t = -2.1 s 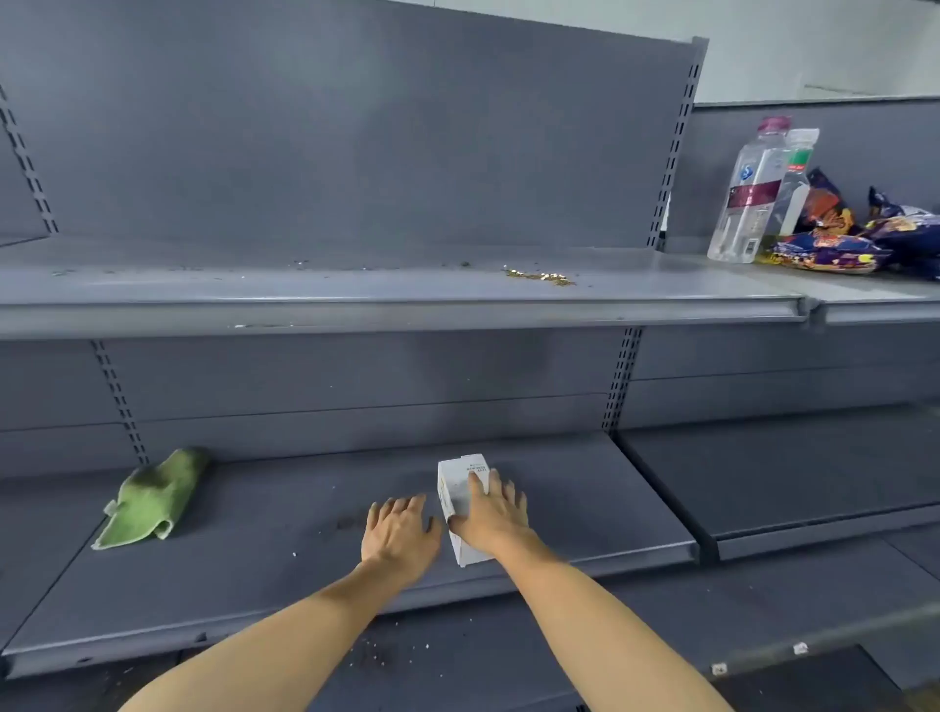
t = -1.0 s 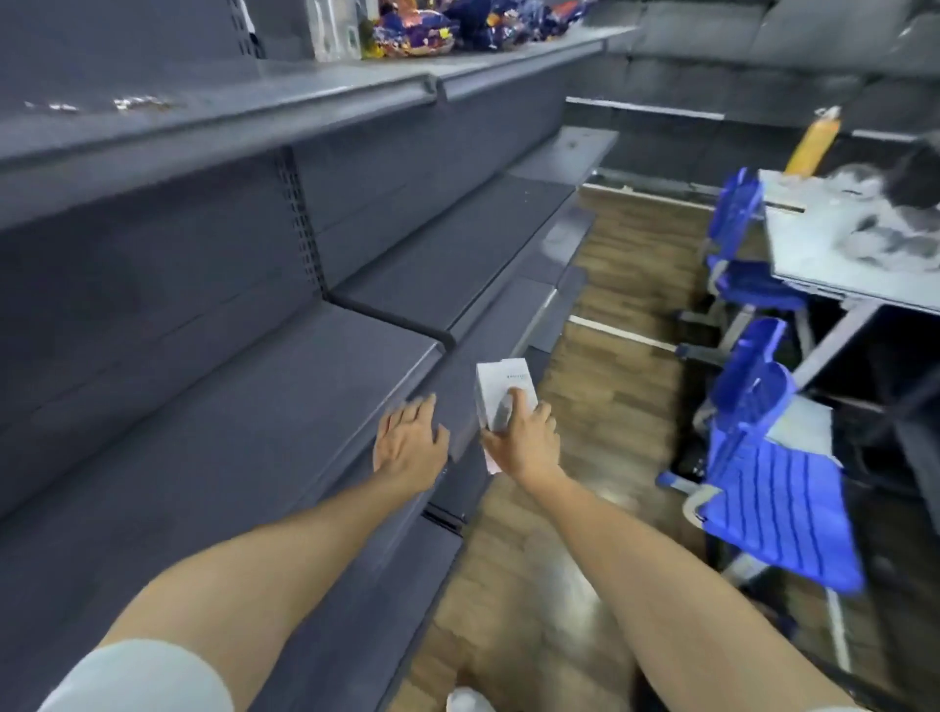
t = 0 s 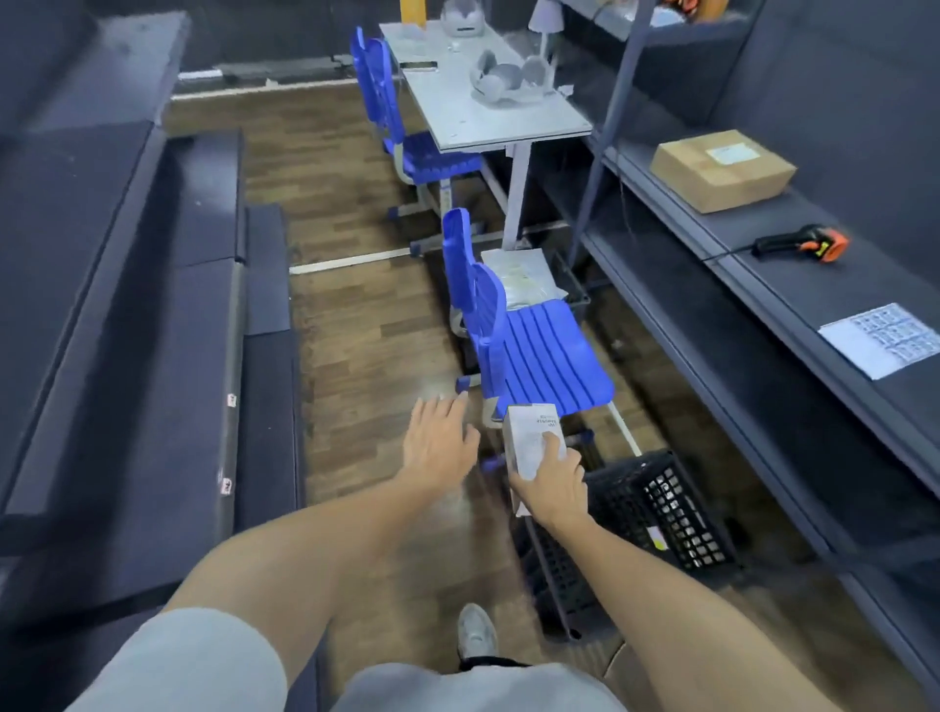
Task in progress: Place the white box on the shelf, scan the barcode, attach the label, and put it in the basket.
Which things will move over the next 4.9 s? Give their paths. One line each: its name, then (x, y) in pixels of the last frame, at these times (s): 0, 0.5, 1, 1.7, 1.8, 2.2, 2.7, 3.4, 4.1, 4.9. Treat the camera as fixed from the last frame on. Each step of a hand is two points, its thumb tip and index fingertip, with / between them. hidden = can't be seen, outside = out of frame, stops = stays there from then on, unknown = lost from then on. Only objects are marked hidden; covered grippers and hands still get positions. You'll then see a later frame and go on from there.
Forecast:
small white box: (533, 452) (616, 371) (651, 313) (726, 271) (745, 257) (809, 221) (880, 221) (889, 228) (888, 248) (904, 221)
left hand: (468, 422)/(459, 386) (572, 298)/(573, 273) (598, 243)/(609, 226) (649, 232)/(662, 220) (655, 227)/(667, 215) (703, 208)/(710, 195) (787, 200)/(792, 190) (796, 217)/(801, 211) (809, 226)/(815, 217) (823, 193)/(833, 180)
right hand: (507, 470)/(547, 436) (585, 382)/(630, 367) (621, 319)/(668, 316) (691, 275)/(745, 277) (709, 262)/(763, 262) (776, 224)/(831, 225) (846, 223)/(902, 227) (861, 231)/(915, 231) (860, 249)/(916, 253) (879, 221)/(934, 225)

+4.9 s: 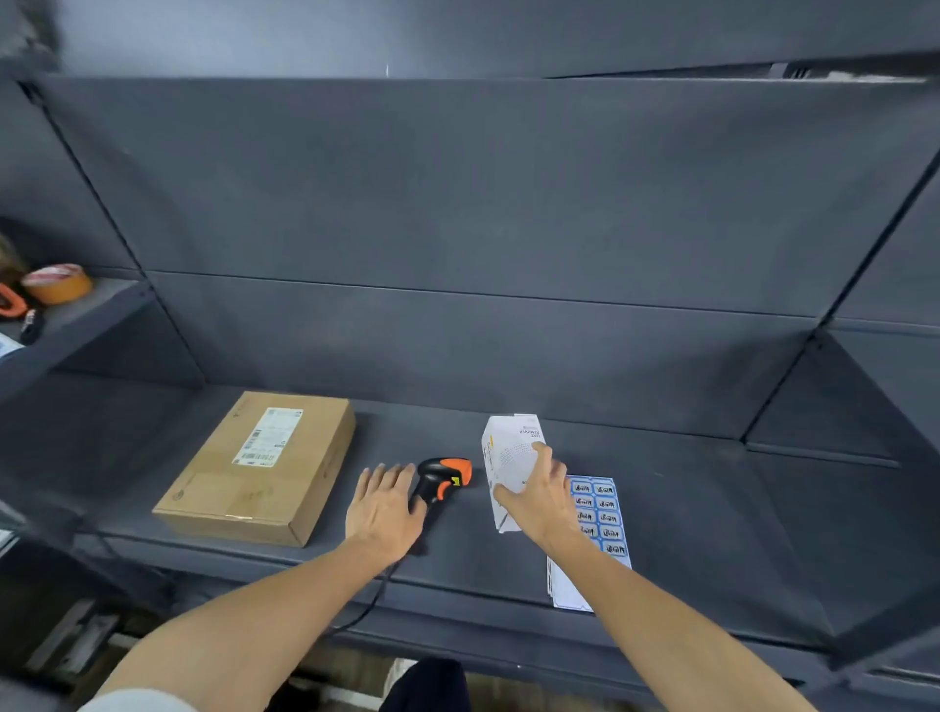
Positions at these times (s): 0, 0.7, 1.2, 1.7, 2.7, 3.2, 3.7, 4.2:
small white box: (513, 465) (428, 385) (401, 378) (392, 385) (300, 522) (299, 515) (325, 503) (351, 514)
black and orange barcode scanner: (439, 480) (439, 480) (439, 480) (439, 480) (439, 480) (439, 480) (431, 502) (383, 581)
left hand: (417, 488)/(409, 453) (371, 403)/(373, 376) (377, 382)/(383, 358) (377, 407)/(391, 354) (311, 505)/(284, 440) (319, 486)/(297, 441) (338, 479)/(315, 430) (367, 499)/(348, 451)
right hand: (498, 486)/(534, 447) (417, 404)/(454, 384) (399, 399)/(438, 376) (405, 382)/(406, 383) (356, 461)/(369, 455) (427, 478)/(422, 480) (420, 492)/(427, 491) (402, 538)/(406, 539)

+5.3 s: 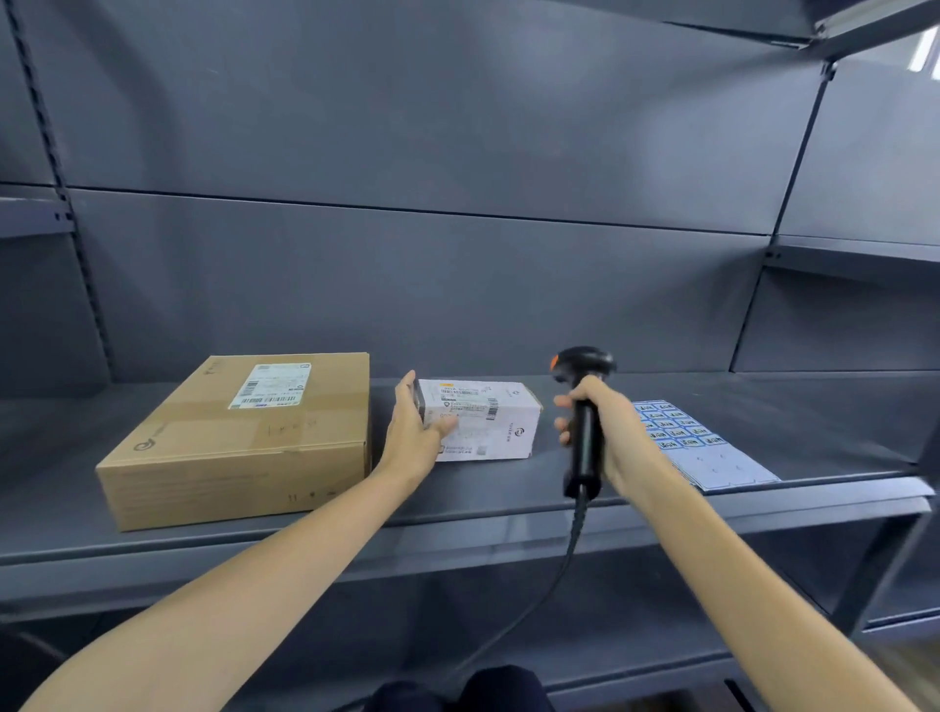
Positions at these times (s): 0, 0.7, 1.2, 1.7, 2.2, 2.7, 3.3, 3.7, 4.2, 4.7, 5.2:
small white box: (476, 420) (492, 383) (486, 400) stops
black and orange barcode scanner: (585, 415) (577, 384) (566, 378) stops
partly used sheet of blue labels: (699, 445) (699, 445) (676, 446) (685, 447) (698, 461) (617, 384) (454, 382) (441, 385) (449, 389) (427, 385) (362, 367)
blue-bordered label sticker: hidden hidden hidden hidden hidden hidden hidden hidden (478, 365) (514, 350) (495, 384)
left hand: (452, 418)/(417, 372) (442, 412)/(419, 384) (442, 412)/(409, 378) (439, 412)/(426, 381) (443, 404)/(422, 373) (464, 374)/(436, 348) (455, 365)/(454, 343) (443, 361)/(440, 344) (444, 364)/(441, 347) (426, 356)/(406, 331) (358, 339)/(335, 317)
right hand: (564, 397)/(559, 401) (551, 407)/(571, 414) (691, 434)/(708, 438) (689, 447)/(732, 440) (709, 447)/(735, 448) (627, 338)/(628, 328) (488, 342)/(491, 341) (471, 382)/(471, 353) (481, 367)/(480, 365) (522, 351)/(515, 351) (488, 381)/(486, 389)

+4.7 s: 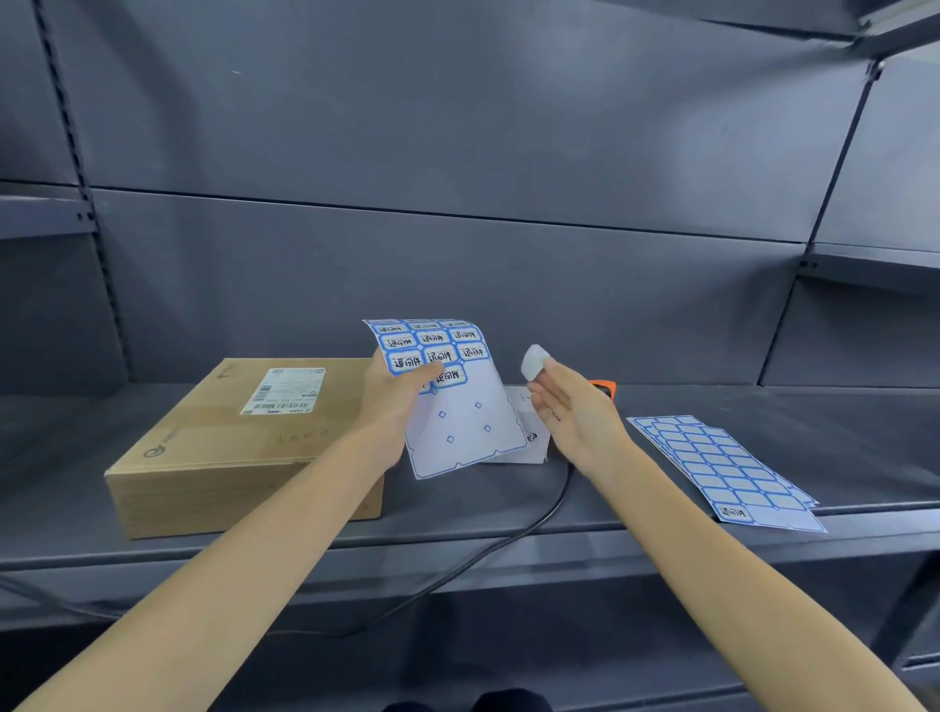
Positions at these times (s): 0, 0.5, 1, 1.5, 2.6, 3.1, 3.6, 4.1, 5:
small white box: (524, 429) (524, 429) (524, 429) (524, 429) (493, 419) (486, 420) (497, 407) (677, 426) outside
partly used sheet of blue labels: (444, 396) (377, 376) (401, 384) (598, 358) (711, 462) stops
blue-bordered label sticker: (535, 361) (514, 396) (498, 402) (504, 398) (501, 403) (501, 408) (512, 409) (684, 404) outside
left hand: (443, 365)/(423, 339) (374, 346)/(351, 323) (396, 354)/(375, 331) (503, 386)/(441, 344) (464, 400)/(450, 402) (466, 407)/(437, 400) (474, 411)/(442, 386) (600, 400)/(591, 386) outside
right hand: (544, 362)/(536, 362) (506, 393)/(504, 400) (495, 408)/(491, 395) (636, 371)/(638, 350) (572, 396)/(562, 398) (537, 390)/(539, 420) (522, 387)/(545, 391) (717, 384)/(711, 369) outside

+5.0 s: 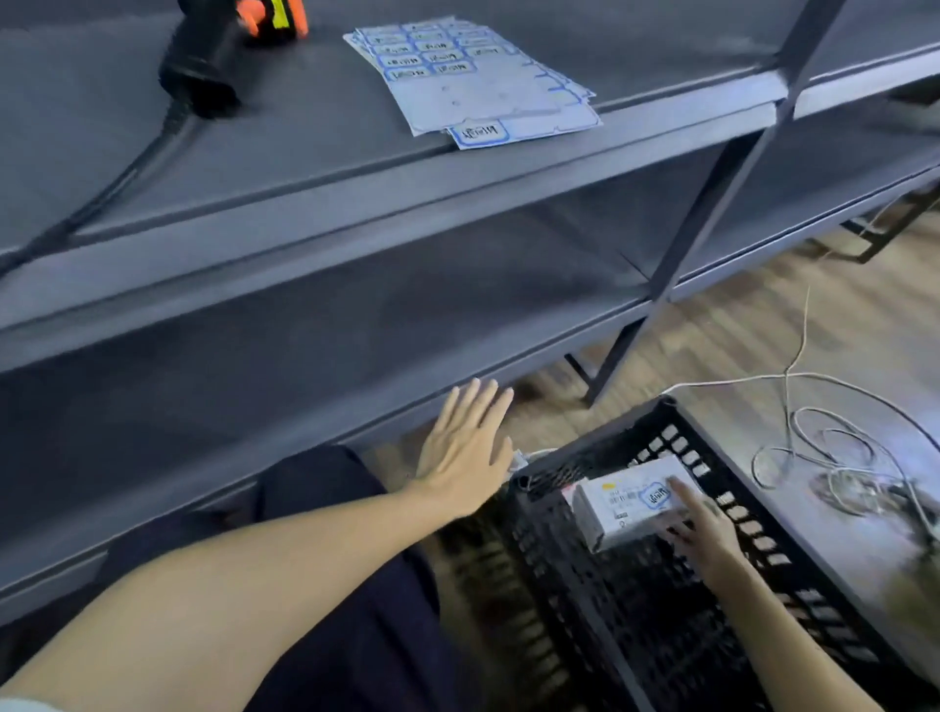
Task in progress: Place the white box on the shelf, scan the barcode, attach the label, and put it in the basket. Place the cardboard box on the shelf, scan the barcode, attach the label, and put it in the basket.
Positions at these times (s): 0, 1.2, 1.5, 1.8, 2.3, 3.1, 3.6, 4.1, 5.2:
small white box: (634, 502) (575, 496) (563, 495) (559, 496) hidden hidden hidden hidden hidden
blue-bordered label sticker: (655, 496) (586, 497) (573, 497) (565, 502) hidden hidden hidden hidden hidden
left hand: (509, 428)/(508, 378) (505, 434)/(502, 393) (519, 426)/(521, 382) (551, 405)/(559, 353) (359, 66)/outside unknown

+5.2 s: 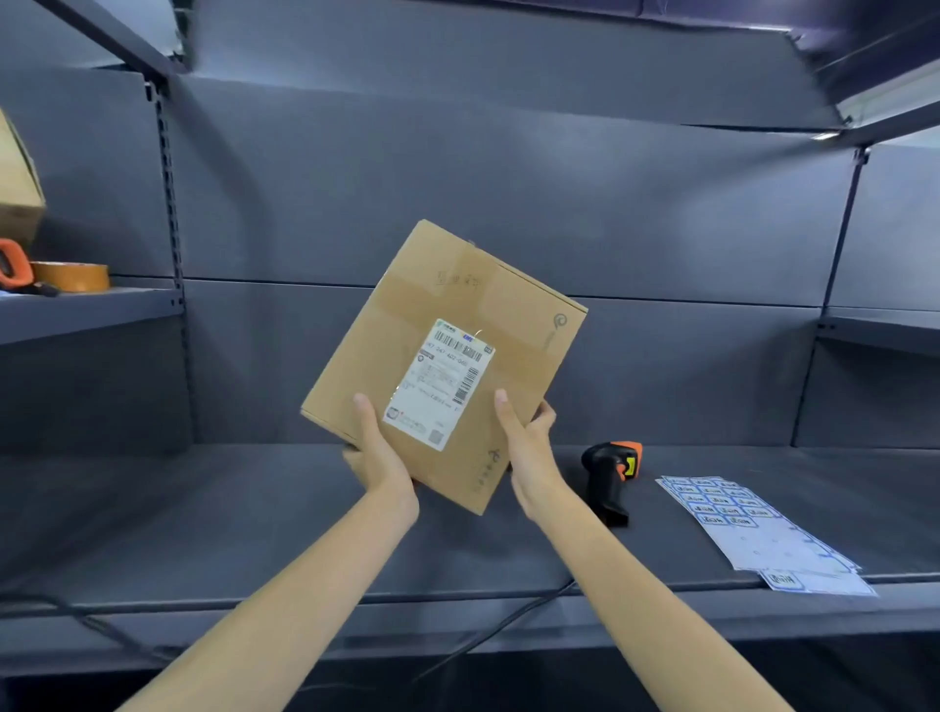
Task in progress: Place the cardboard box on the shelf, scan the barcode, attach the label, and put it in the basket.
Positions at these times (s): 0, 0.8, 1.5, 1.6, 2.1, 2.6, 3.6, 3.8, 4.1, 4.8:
brown cardboard box: (445, 367) (480, 417) (498, 421) (499, 421) (491, 422) (493, 420) (493, 424) (493, 424) (492, 423) (483, 427)
black and orange barcode scanner: (609, 479) (609, 479) (609, 479) (609, 479) (613, 478) (643, 468) (547, 489) (550, 490) (624, 464) (608, 472)
left hand: (366, 391)/(376, 419) (429, 425)/(405, 408) (441, 431)/(415, 409) (443, 431)/(416, 409) (442, 429)/(413, 405) (443, 429)/(414, 408) (446, 436)/(417, 415) (446, 437)/(418, 416) (443, 433)/(412, 413) (437, 421)/(414, 416)
right hand: (496, 390)/(524, 392) (540, 411)/(553, 394) (554, 426)/(563, 413) (556, 428)/(566, 415) (595, 466)/(595, 469) (613, 473)/(620, 469) (525, 515)/(522, 501) (526, 516)/(524, 494) (598, 462)/(611, 456) (598, 494)/(623, 460)

